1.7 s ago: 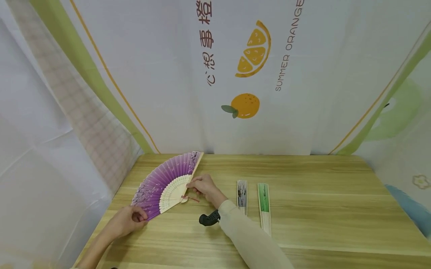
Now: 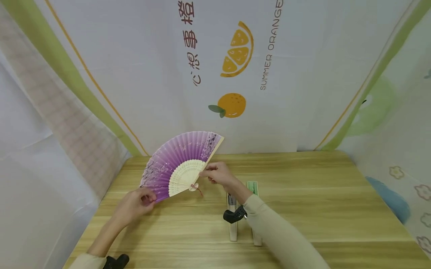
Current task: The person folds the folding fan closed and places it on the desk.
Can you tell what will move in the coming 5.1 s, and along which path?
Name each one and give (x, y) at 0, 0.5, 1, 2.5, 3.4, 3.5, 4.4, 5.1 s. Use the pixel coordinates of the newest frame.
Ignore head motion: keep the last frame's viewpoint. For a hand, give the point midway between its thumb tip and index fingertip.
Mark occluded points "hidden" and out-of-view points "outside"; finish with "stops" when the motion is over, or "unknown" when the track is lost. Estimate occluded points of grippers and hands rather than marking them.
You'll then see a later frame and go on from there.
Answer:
purple folding fan: (181, 163) (194, 159) (213, 156) (257, 152) (266, 150) (266, 150) (272, 147) (268, 143)
left hand: (150, 204) (161, 198) (175, 191) (212, 179) (218, 176) (219, 176) (217, 182) (228, 176)
right hand: (197, 176) (210, 174) (227, 174) (270, 174) (280, 174) (280, 175) (285, 171) (283, 169)

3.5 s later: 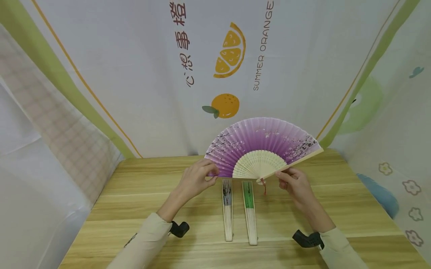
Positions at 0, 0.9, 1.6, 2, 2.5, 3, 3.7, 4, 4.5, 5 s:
purple folding fan: (260, 149) (266, 147) (262, 143) (255, 146) (247, 148) (240, 149) (237, 154) (235, 155) (233, 156) (231, 158)
left hand: (213, 177) (211, 182) (223, 176) (217, 170) (211, 170) (207, 167) (211, 166) (213, 165) (216, 164) (218, 163)
right hand: (274, 174) (279, 170) (277, 169) (270, 172) (260, 173) (253, 170) (248, 171) (246, 172) (243, 172) (241, 172)

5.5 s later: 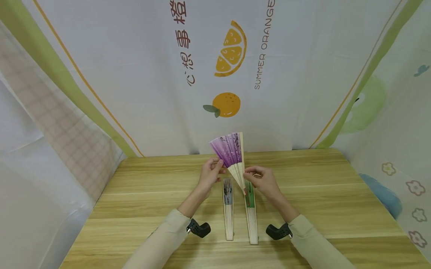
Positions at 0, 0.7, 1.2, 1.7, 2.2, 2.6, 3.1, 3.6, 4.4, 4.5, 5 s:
purple folding fan: (232, 158) (232, 160) (232, 161) (234, 164) stops
left hand: (220, 162) (222, 161) (223, 162) (223, 166) (224, 166) (224, 168) (225, 168) stops
right hand: (241, 174) (238, 175) (238, 175) (239, 177) (239, 179) (238, 181) stops

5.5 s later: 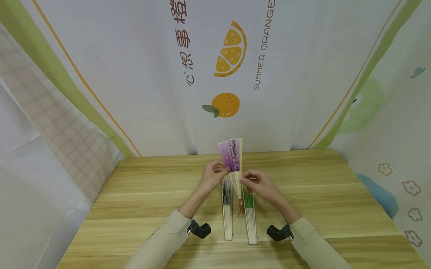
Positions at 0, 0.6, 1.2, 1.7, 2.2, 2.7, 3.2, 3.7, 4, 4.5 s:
left hand: (225, 169) (227, 171) (227, 172) (227, 171) (227, 171) (228, 171) (228, 176) stops

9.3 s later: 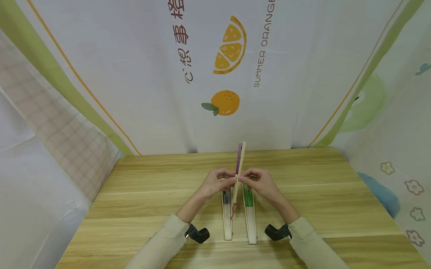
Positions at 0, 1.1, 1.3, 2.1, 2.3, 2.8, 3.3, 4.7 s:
purple folding fan: (238, 173) (235, 174) (234, 174) (227, 178) (222, 180) (212, 187) (208, 194) (201, 204)
left hand: (233, 179) (229, 177) (228, 176) (221, 180) (216, 183) (206, 189) (201, 196) (195, 207)
right hand: (237, 179) (236, 178) (235, 179) (227, 182) (222, 184) (213, 192) (208, 201) (202, 211)

